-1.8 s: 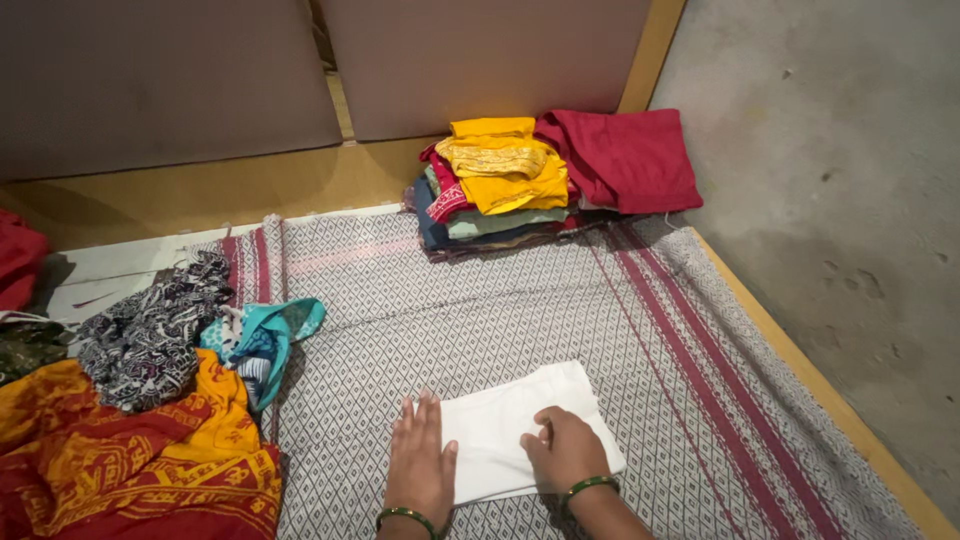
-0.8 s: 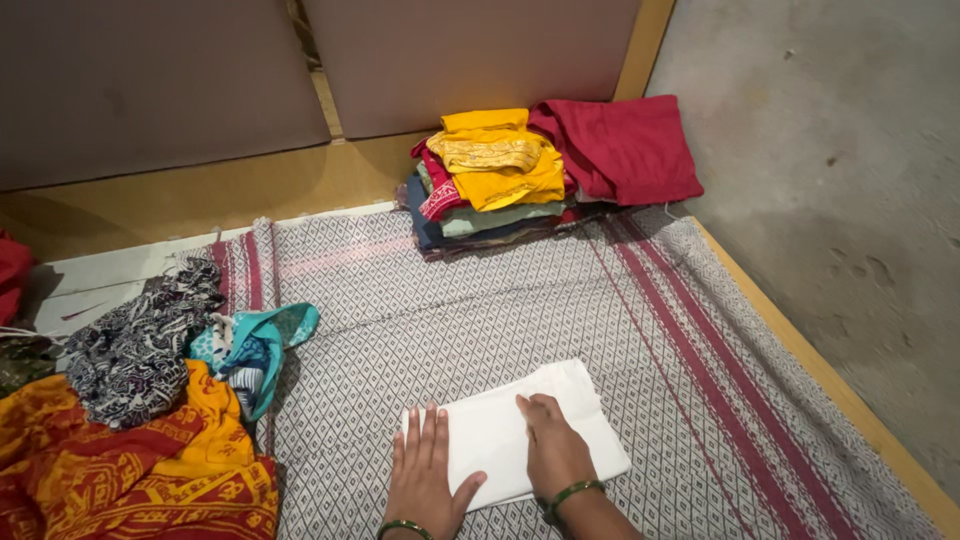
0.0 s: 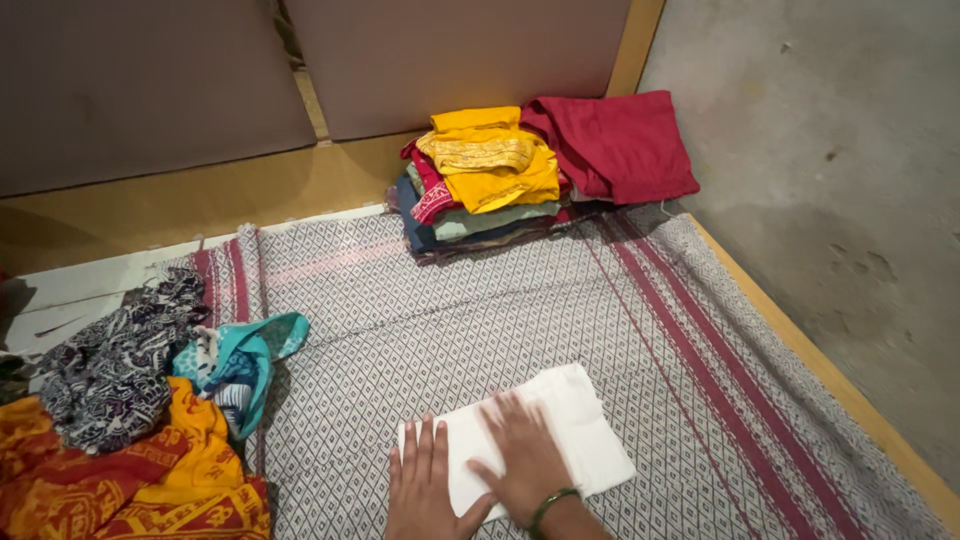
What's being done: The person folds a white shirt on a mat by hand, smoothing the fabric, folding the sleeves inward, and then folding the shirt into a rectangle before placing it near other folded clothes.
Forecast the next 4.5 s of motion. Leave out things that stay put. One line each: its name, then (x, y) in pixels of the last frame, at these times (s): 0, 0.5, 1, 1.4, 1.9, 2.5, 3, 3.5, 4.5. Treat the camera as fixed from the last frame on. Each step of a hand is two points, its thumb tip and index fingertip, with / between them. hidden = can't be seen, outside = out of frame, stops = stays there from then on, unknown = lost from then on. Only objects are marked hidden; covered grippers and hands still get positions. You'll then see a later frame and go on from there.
white shirt: (513, 445) (513, 445) (514, 449) (522, 437) (516, 454) (529, 451) (530, 451) (527, 466) (535, 464)
left hand: (491, 496)/(437, 422) (481, 476)/(434, 422) (438, 463)/(424, 471) (422, 402)/(436, 419) (381, 413)/(388, 421) (436, 513)/(420, 484) (437, 483)/(422, 471) (424, 465)/(432, 462) (427, 517)/(422, 503)
right hand: (470, 464)/(488, 404) (501, 451)/(519, 395) (519, 486)/(543, 413) (475, 437)/(473, 390) (598, 448)/(584, 439) (600, 476)/(610, 462) (564, 484)/(570, 460) (527, 493)/(528, 481) (487, 517)/(503, 493)

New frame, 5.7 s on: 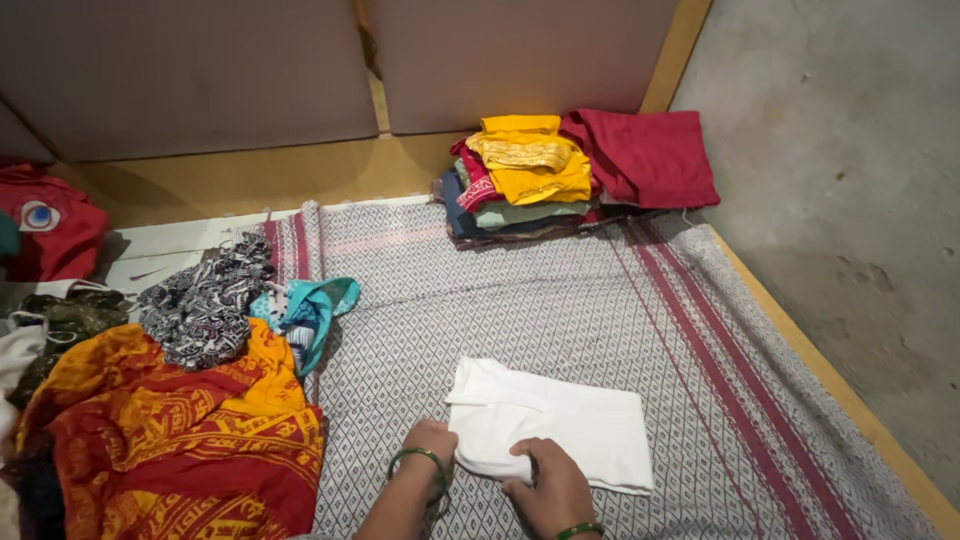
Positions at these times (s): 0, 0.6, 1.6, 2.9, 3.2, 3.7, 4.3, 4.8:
left hand: (453, 435)/(457, 435) (465, 426)/(449, 423) (468, 442)/(464, 430) (482, 393)/(483, 372) (483, 398)/(484, 376) (477, 395)/(478, 374) (518, 507)/(512, 471) (508, 432)/(494, 425)
right hand: (508, 481)/(519, 447) (473, 403)/(469, 389) (546, 323)/(544, 319) (518, 402)/(509, 391) (509, 395)/(501, 381) (558, 404)/(551, 394) (562, 463)/(556, 439) (558, 464)/(557, 436)

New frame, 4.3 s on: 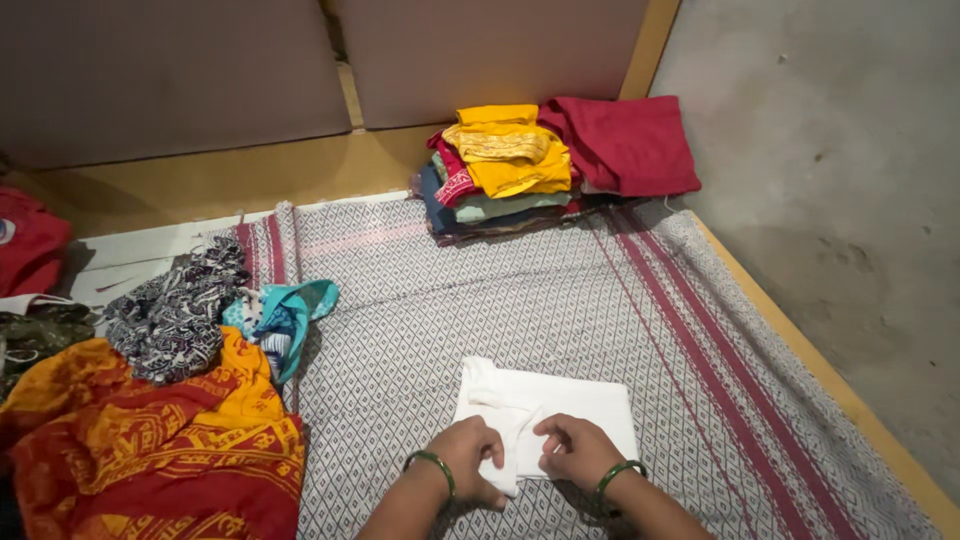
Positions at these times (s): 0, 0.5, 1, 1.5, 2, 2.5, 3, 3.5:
white shirt: (546, 424) (546, 422) (547, 423) (547, 424) (547, 424) (533, 415) (540, 384) (515, 278)
left hand: (499, 509)/(492, 473) (489, 433)/(475, 425) (487, 431)/(471, 417) (527, 438)/(517, 388) (490, 414)/(474, 381) (506, 433)/(499, 432) (532, 383)/(535, 380) unknown
right hand: (544, 462)/(537, 437) (539, 463)/(538, 434) (544, 456)/(547, 425) (538, 444)/(556, 391) (577, 430)/(618, 381) (591, 423)/(589, 420) (584, 386)/(581, 372) (585, 290)/(589, 274)

